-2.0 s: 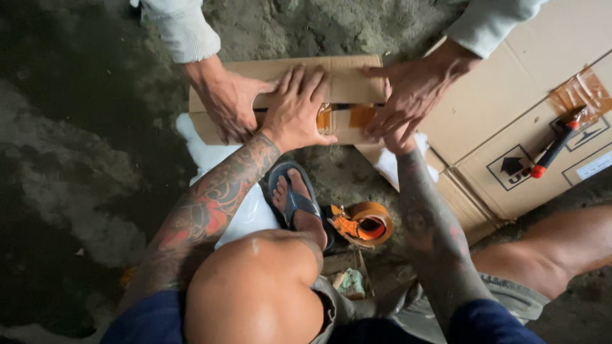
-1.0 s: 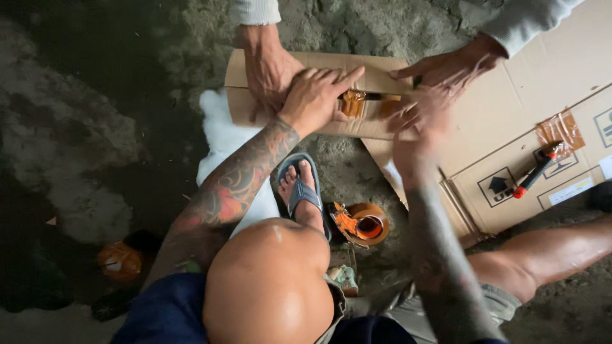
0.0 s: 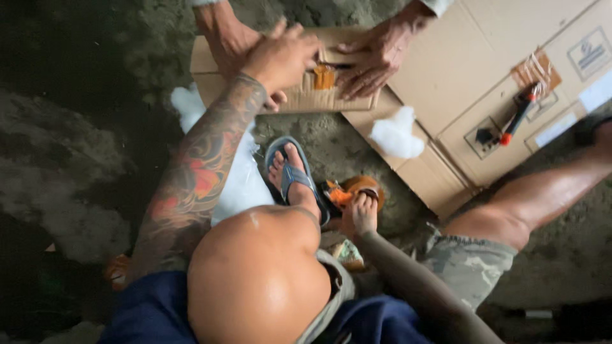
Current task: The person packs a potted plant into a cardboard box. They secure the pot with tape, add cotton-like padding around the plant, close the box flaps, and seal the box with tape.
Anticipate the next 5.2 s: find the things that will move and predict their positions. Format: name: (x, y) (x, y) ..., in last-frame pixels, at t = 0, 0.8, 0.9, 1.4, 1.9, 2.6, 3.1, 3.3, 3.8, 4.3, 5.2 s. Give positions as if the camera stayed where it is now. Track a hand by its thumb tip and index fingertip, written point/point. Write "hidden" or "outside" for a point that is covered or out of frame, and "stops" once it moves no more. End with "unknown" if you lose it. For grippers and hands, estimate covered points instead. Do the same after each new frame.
orange tape dispenser: (356, 196) (327, 185) (323, 184) (327, 122) (319, 122) (325, 136) (324, 146) (327, 161) (321, 170) (318, 156) (360, 199)
left hand: (314, 65)/(323, 39) (314, 154)/(317, 149) (312, 155)/(315, 152) (344, 26)/(333, 24) outside (321, 33)/outside (322, 83)/(329, 69) (322, 109)/(329, 63) (323, 119)/(326, 46) (316, 119)/(322, 49) (339, 32)/(311, 42)
right hand: (330, 221)/(356, 199) (319, 206)/(326, 188) (318, 207)/(325, 192) (323, 130)/(316, 138) (318, 125)/(315, 140) (325, 136)/(318, 145) (326, 143)/(320, 158) (327, 159)/(323, 170) (319, 157)/(317, 168) (320, 135)/(315, 146) (299, 118)/(303, 125)

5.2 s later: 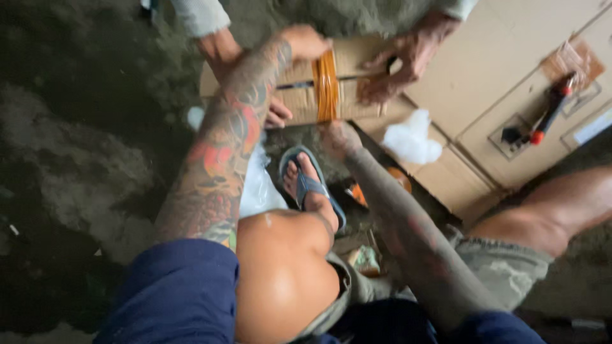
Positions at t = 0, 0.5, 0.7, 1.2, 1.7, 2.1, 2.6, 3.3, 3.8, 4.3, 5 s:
rolled cardboard sleeve with plant: (296, 81) (295, 81) (295, 81) (295, 81) (295, 81) (293, 82) (293, 85) (280, 113) (281, 122) (279, 124) (279, 118)
small cotton wad: (412, 140) (412, 140) (412, 140) (412, 140) (405, 138) (434, 186) (441, 187) stops
left hand: (347, 40)/(321, 51) (332, 40)/(316, 11) outside outside (215, 309)/(205, 289) (304, 65)/(288, 36) (368, 93)/(365, 38) (329, 146)/(338, 82) (333, 163)/(345, 108) (341, 161)/(356, 112) (170, 82)/(157, 59)
right hand: (312, 127)/(317, 133) (349, 145)/(352, 124) (366, 202)/(377, 193) (361, 203)/(375, 202) (388, 154)/(392, 106) (396, 188)/(416, 158) (400, 49)/(376, 60) (341, 133)/(352, 105) (336, 154)/(346, 122) (340, 149)/(343, 117) (373, 92)/(367, 97)

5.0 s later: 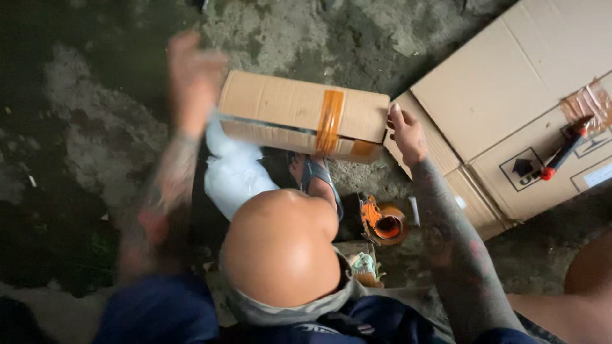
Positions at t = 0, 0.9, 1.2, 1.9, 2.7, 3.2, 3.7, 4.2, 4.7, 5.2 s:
rolled cardboard sleeve with plant: (304, 117) (331, 56) (285, 65) (351, 86) (324, 79) (292, 96) (320, 101) (345, 67) (324, 61) (338, 125)
small cotton wad: (457, 203) (457, 203) (457, 203) (457, 203) (457, 203) (457, 203) (457, 203) (445, 215) (441, 248) (429, 248)
left hand: (214, 65)/(205, 43) (324, 136)/(321, 131) (232, 147)/(224, 105) (291, 50)/(309, 41) (299, 65)/(305, 63) (259, 154)/(236, 133) (304, 103)/(303, 85) (355, 44)/(347, 29) (316, 76)/(317, 44) (345, 149)/(329, 124)
right hand: (398, 107)/(390, 112) (364, 75)/(362, 83) (400, 73)/(406, 55) (442, 79)/(446, 44) (360, 114)/(376, 80) (375, 145)/(412, 106) (391, 194)/(416, 173) (396, 193)/(413, 179) (403, 213)/(412, 204) (387, 186)/(396, 187)

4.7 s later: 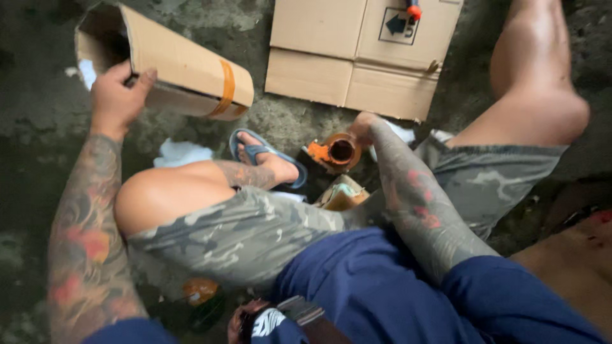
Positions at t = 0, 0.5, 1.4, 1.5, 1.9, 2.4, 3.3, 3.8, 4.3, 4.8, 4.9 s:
rolled cardboard sleeve with plant: (164, 65) (184, 88) (183, 110) stops
small cotton wad: (397, 136) (383, 140) stops
flattened cardboard box: (361, 53) (361, 53) (351, 14) (357, 11) (340, 11) (317, 15) (300, 19) (294, 25) (294, 31) (294, 38) (301, 32)
red and black utility knife: (413, 9) (413, 9) (391, 7) (377, 24) (351, 46) (335, 41) (331, 58) (342, 72) (348, 80) (383, 102) (379, 91)
left hand: (155, 74)/(146, 57) (173, 92)/(151, 85) (318, 57)/(312, 53) (308, 50)/(307, 48) (282, 46)/(280, 41) (273, 44)/(272, 40) (272, 50)/(274, 52) (270, 48)/(272, 49) unknown
right hand: (354, 135)/(358, 124) (326, 125)/(337, 121) (378, 16)/outside (371, 39)/(369, 24) (352, 59)/(355, 41) (334, 51)/(335, 32) (334, 69)/(332, 53) (340, 76)/(338, 64) (354, 90)/(354, 78) (388, 111)/(389, 95) (384, 101)/(385, 83)

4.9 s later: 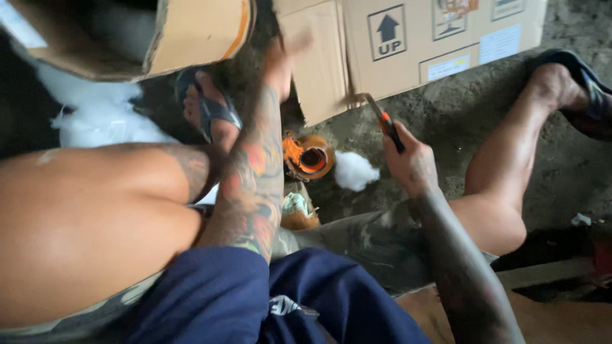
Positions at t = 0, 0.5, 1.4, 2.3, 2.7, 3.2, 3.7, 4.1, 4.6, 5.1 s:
orange tape dispenser: (308, 157) (308, 157) (308, 157) (313, 153) (307, 150) (302, 225) (295, 302) (287, 281) (297, 171) (305, 96)
flattened cardboard box: (406, 48) (411, 63) (410, 66) (411, 111) stops
red and black utility knife: (388, 127) (374, 106) (365, 115) (362, 126) stops
strip of brown tape: hidden hidden hidden hidden hidden hidden hidden hidden (228, 191) outside
left hand: (322, 41)/(314, 30) (324, 65)/(319, 57) (327, 43)/(323, 36) (296, 132)/(293, 126) (267, 241)/(264, 223) (214, 331)/(210, 268) outside/(268, 333) (214, 285)/(223, 288) (168, 267)/(165, 265) (205, 343)/(175, 340)
right hand: (385, 138)/(394, 118) (370, 114)/(376, 94) (363, 128)/(366, 126) (280, 150)/(299, 144) (279, 143)/(287, 135) (308, 246)/(303, 211) (314, 280)/(313, 270) (293, 286)/(316, 244) (286, 196)/(303, 161) (268, 105)/(289, 84)

